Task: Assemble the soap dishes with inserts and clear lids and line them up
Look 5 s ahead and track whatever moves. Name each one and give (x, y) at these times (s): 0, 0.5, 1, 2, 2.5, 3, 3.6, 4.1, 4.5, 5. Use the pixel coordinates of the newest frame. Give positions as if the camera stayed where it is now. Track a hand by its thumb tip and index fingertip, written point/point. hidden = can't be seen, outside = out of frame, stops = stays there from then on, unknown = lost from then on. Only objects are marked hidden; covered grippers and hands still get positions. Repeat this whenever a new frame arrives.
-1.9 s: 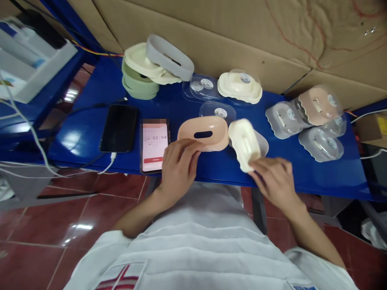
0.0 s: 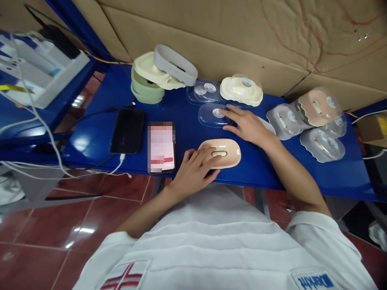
peach soap dish: (220, 153) (221, 153) (219, 152) (220, 151) (229, 154) (299, 118) (294, 102) stops
clear lid with sticker: (215, 114) (222, 148) (220, 149) (220, 148) (230, 152) (303, 114) (298, 97) stops
grey soap dish: (267, 126) (267, 126) (267, 126) (267, 126) (267, 126) (267, 126) (233, 139) (220, 151) (216, 148) (213, 143)
cream insert tray: (241, 90) (241, 90) (241, 90) (241, 90) (241, 90) (241, 90) (241, 90) (237, 86) (237, 83) (236, 136)
left hand: (217, 168)/(221, 158) (218, 168)/(220, 149) (218, 168)/(214, 151) (218, 167)/(213, 151) (217, 170)/(218, 151) (214, 167)/(219, 153) (216, 167)/(222, 150) (215, 167)/(220, 155) (214, 164)/(217, 154) (210, 162)/(213, 151)
right hand: (226, 128)/(220, 111) (235, 167)/(232, 152) (235, 165)/(227, 151) (235, 163)/(227, 149) (237, 169)/(236, 153) (263, 142)/(265, 124) (239, 154)/(231, 143) (230, 94)/(228, 89) (227, 92)/(228, 90) (227, 167)/(222, 163)

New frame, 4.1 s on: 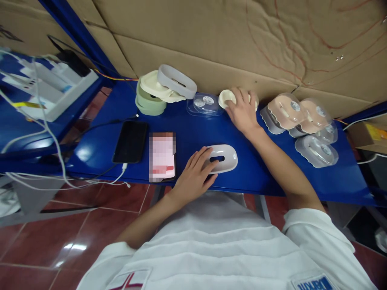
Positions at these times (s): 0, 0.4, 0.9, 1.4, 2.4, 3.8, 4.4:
grey soap dish: (219, 159) (215, 156) (211, 152) (218, 152) (219, 153) (219, 159) (220, 161)
cream insert tray: (233, 99) (233, 97) (234, 144) (221, 163) stops
clear lid with sticker: (240, 98) (240, 98) (240, 98) (240, 98) (240, 98) (253, 115) (229, 149)
left hand: (215, 174)/(219, 163) (213, 172)/(216, 162) (209, 170)/(212, 159) (218, 172)/(221, 158) (215, 170)/(217, 159) (216, 173)/(215, 163) (219, 176)/(208, 147)
right hand: (226, 106)/(224, 102) (224, 104)/(225, 102) (226, 174)/(221, 170) (238, 167)/(240, 146) (231, 166)/(225, 154) (240, 131)/(251, 119) (232, 166)/(228, 148)

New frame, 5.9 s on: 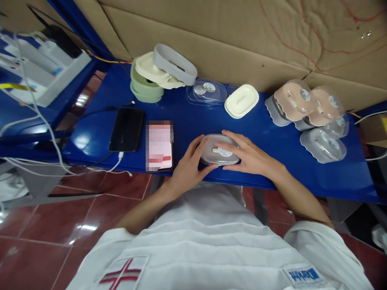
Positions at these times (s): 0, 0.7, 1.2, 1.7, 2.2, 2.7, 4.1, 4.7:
grey soap dish: (220, 151) (310, 86) stops
clear lid with sticker: (221, 149) (314, 81) stops
cream insert tray: (242, 101) (242, 101) (226, 135) (223, 152) (225, 157) (225, 166) hidden hidden
clear lid with sticker: hidden hidden (242, 93) (242, 110) (248, 111) (248, 111) (217, 146) (219, 147)
grey soap dish: (175, 65) (175, 65) (175, 65) (175, 65) (171, 62) (226, 147) (218, 149) (218, 151)
left hand: (216, 165)/(210, 136) (213, 162)/(215, 146) (215, 164)/(218, 144) (216, 167)/(214, 160) (214, 166)/(216, 164) (215, 165)/(222, 151) (214, 163)/(208, 139) (214, 166)/(210, 141)
right hand: (223, 166)/(214, 145) (294, 99)/(333, 72) (227, 140)/(219, 132) (240, 122)/(243, 106) (177, 78)/(180, 68) (235, 164)/(227, 153) (228, 165)/(218, 148) (227, 167)/(217, 151)

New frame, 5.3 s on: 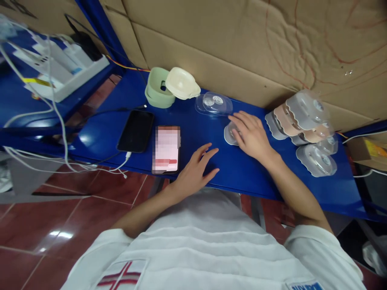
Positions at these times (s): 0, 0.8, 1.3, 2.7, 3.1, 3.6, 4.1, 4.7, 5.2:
clear lid with sticker: (236, 131) (254, 116) stops
grey soap dish: (235, 135) (253, 119) stops
clear lid with sticker: (211, 104) (212, 138) (216, 134) (217, 144) (212, 145) (200, 131) stops
clear lid with sticker: (218, 102) (218, 137) (237, 130) (218, 117) stops
cream insert tray: (181, 83) (181, 83) (181, 83) (235, 166) (233, 164) (232, 166) (232, 166) (232, 173) (230, 179)
cream insert tray: (195, 92) (195, 92) (195, 92) (195, 92) (195, 92) (182, 86) (204, 89) (226, 101) (226, 101)
green soap dish: (160, 85) (160, 85) (160, 85) (160, 85) (160, 85) (160, 85) (189, 83) (263, 159) (235, 161)
left hand: (217, 169)/(220, 150) (214, 165)/(218, 146) (219, 169)/(220, 147) (209, 160)/(209, 147) (204, 159)/(211, 149) (213, 175)/(226, 170) (219, 174)/(226, 161) (223, 183)/(225, 177) (221, 179)/(228, 168)
right hand: (233, 130)/(229, 116) (229, 153)/(222, 139) (250, 146)/(247, 133) (251, 187)/(246, 176) (250, 157)/(240, 143) (168, 104)/(163, 86) (197, 100)/(198, 94) (256, 174)/(262, 166) (246, 180)/(242, 172)

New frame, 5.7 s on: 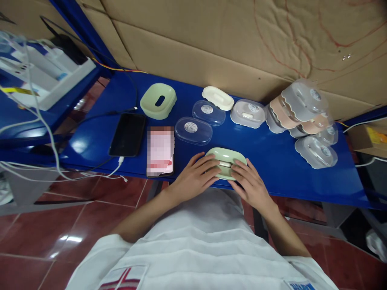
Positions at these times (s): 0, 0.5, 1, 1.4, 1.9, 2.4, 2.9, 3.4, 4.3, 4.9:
clear lid with sticker: (193, 130) (194, 131) (244, 139) (225, 158) (234, 148) (256, 99) (258, 95) stops
clear lid with sticker: (209, 113) (209, 113) (209, 113) (209, 113) (209, 113) (209, 113) (206, 110) (206, 139) (196, 132) (196, 132)
cream insert tray: (225, 176) (227, 171) (225, 164) hidden hidden hidden hidden hidden hidden hidden
cream insert tray: (218, 98) (218, 98) (218, 98) (218, 98) (218, 98) (218, 98) (218, 98) (218, 98) (218, 98) (241, 142)
green soap dish: (226, 163) (227, 172) (225, 164) (225, 162) (232, 151) (253, 103) (256, 100) stops
green soap dish: (158, 101) (158, 101) (158, 101) (158, 101) (158, 101) (158, 101) (158, 101) (158, 101) (227, 160) (224, 154)
left hand: (217, 177)/(221, 173) (220, 185)/(221, 181) (216, 179)/(221, 173) (217, 175)/(220, 156) (216, 173)/(218, 153) (215, 173)/(220, 160) (214, 173)/(219, 159) (215, 169)/(218, 157) (217, 173)/(220, 168) (212, 167)/(215, 161)
right hand: (232, 183)/(225, 176) (220, 144)/(206, 136) (242, 151)/(243, 134) (224, 177)/(224, 159) (237, 166)/(235, 151) (248, 120)/(257, 100) (219, 120)/(215, 108) (201, 108)/(188, 98) (223, 128)/(218, 121) (246, 163)/(240, 158)

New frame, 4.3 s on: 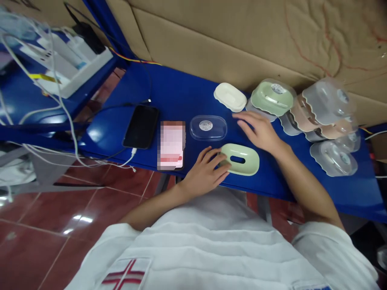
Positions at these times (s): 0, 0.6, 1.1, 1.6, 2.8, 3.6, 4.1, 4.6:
clear lid with sticker: (208, 127) (208, 127) (208, 127) (208, 127) (231, 135) (242, 156) stops
cream insert tray: (230, 97) (254, 142) (244, 171) (245, 160) (243, 161) hidden hidden hidden
left hand: (226, 172)/(230, 167) (222, 166)/(226, 159) (229, 168)/(234, 162) (230, 171)/(235, 165) (226, 146)/(228, 135) (231, 173)/(245, 162) (232, 172)/(244, 163) (231, 173)/(246, 166)
right hand: (237, 126)/(231, 119) (257, 165)/(250, 158) (247, 177)/(251, 162) (247, 178)/(242, 167) (242, 176)/(264, 150) (244, 174)/(257, 152) (244, 175)/(259, 154) (245, 176)/(258, 157)

